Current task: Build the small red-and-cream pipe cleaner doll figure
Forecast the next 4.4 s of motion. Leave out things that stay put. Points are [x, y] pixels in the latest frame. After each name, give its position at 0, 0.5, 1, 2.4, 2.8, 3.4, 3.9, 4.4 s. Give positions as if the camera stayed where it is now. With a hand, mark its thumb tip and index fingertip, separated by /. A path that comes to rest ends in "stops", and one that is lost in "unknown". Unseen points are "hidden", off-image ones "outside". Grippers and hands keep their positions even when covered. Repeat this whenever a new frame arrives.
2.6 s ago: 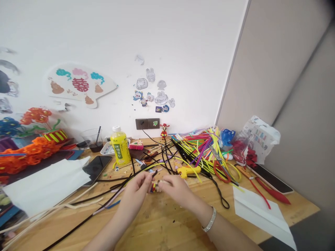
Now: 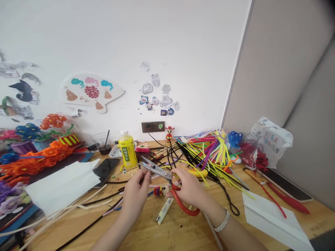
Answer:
red-handled scissors: [173, 185] [167, 189] [159, 191] [221, 167] stops
short black pipe cleaner piece: [151, 174] hidden hidden [164, 183] [168, 181] [168, 187] stops
left hand: [151, 173]/[152, 178] [146, 170]/[138, 174] [138, 176]/[139, 180] [167, 181]/[165, 189] [163, 182]/[163, 184] [161, 195]/[163, 191] [164, 192]/[165, 193] [165, 192]/[164, 194]
right hand: [168, 192]/[170, 175] [162, 191]/[167, 177] [163, 192]/[162, 183] [163, 186]/[162, 186] [169, 181]/[167, 182] [170, 188]/[168, 188] [167, 192]/[166, 192] [169, 192]/[168, 192]

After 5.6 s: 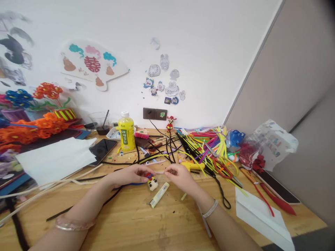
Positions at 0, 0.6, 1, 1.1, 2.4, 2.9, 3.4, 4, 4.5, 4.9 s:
short black pipe cleaner piece: [164, 173] [157, 181] [157, 181] [157, 181] [153, 185] [153, 184] hidden hidden hidden hidden
left hand: [150, 182]/[157, 177] [153, 183]/[160, 176] [154, 183]/[160, 177] [154, 183]/[160, 177] [155, 183]/[160, 179] [155, 183]/[160, 181] [153, 183]/[159, 176] [153, 173]/[156, 172] [148, 160]/[146, 166] [150, 168]/[150, 170]
right hand: [166, 174]/[163, 175] [159, 183]/[156, 183] [159, 182]/[156, 184] [159, 183]/[156, 184] [153, 189]/[154, 185] [155, 186]/[153, 187] [167, 170]/[164, 170] [180, 159]/[177, 159] [185, 156]/[182, 156] [183, 157]/[181, 157]

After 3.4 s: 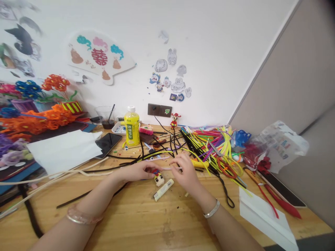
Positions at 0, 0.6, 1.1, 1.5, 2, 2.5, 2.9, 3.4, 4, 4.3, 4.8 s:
left hand: [158, 178]/[163, 172] [158, 169]/[160, 167] [152, 156]/[150, 161] [155, 163]/[155, 166] [159, 169]/[154, 176] [160, 168]/[156, 175] [160, 169]/[156, 174] [159, 183]/[163, 172] [160, 185]/[164, 173] [159, 184]/[164, 173] [157, 186]/[163, 174]
right hand: [172, 166]/[169, 166] [185, 156]/[182, 156] [190, 153]/[187, 153] [188, 154]/[185, 155] [188, 155]/[185, 155] [181, 160]/[178, 161] [177, 163]/[174, 164] [164, 176]/[163, 176] [163, 178]/[162, 179] [166, 175]/[165, 177] [170, 174]/[169, 175]

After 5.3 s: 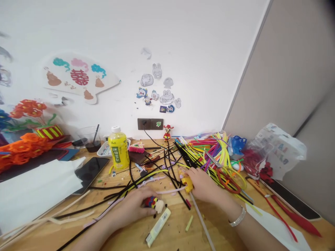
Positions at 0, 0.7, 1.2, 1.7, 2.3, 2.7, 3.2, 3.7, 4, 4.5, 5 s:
small red-and-cream pipe cleaner doll: [155, 204] [154, 197] [157, 194] [157, 194] [157, 194] [157, 194] [157, 194] [155, 198] [155, 195] [150, 195] [151, 196]
yellow hot glue gun: [187, 182] [183, 172] [189, 171] [192, 170] [195, 170] [193, 169] [188, 171] [189, 171] [184, 176] [180, 184] [177, 185]
left hand: [156, 212]/[161, 199] [153, 203]/[157, 188] unknown
right hand: [193, 183]/[185, 174] [190, 181]/[185, 172] [187, 180]/[183, 175] [190, 178]/[185, 173] [190, 177]/[186, 173] [188, 175]/[185, 171] [186, 176]/[183, 173] [182, 178]/[181, 175] [181, 183]/[179, 181] [183, 190]/[181, 191] [180, 190]/[181, 197]

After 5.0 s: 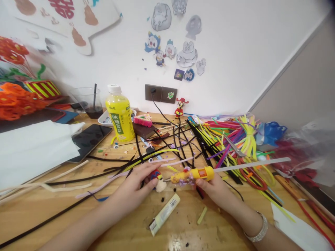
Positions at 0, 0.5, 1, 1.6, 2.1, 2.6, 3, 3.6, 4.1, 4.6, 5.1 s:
yellow hot glue gun: [195, 175] [194, 175] [193, 175] [194, 176] [201, 180] [193, 175] [207, 175] stops
right hand: [195, 179]/[193, 185] [194, 179]/[196, 189] [192, 178]/[198, 189] [192, 179]/[191, 185] [196, 179]/[200, 174] [207, 175]/[196, 168] [162, 195]/[167, 198] [165, 177]/[166, 179] [164, 181]/[166, 183] stops

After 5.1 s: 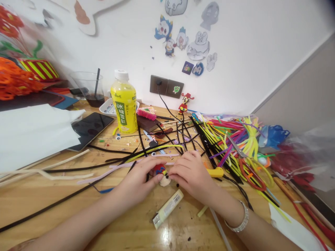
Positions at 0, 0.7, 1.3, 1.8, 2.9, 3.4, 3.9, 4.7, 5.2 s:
yellow hot glue gun: [214, 172] [214, 172] [197, 172] [212, 165] [204, 183] [203, 186] [203, 183] [202, 187] [204, 188]
left hand: [162, 174]/[170, 163] [163, 174]/[170, 163] [158, 173]/[166, 162] [162, 173]/[160, 169] [165, 175]/[161, 174] stops
right hand: [169, 174]/[170, 178] [170, 173]/[170, 177] [213, 172]/[198, 164] [203, 170]/[202, 164] [201, 196]/[202, 187] [194, 201]/[202, 187] [195, 195]/[205, 188] [189, 198]/[204, 189] [191, 194]/[205, 187]

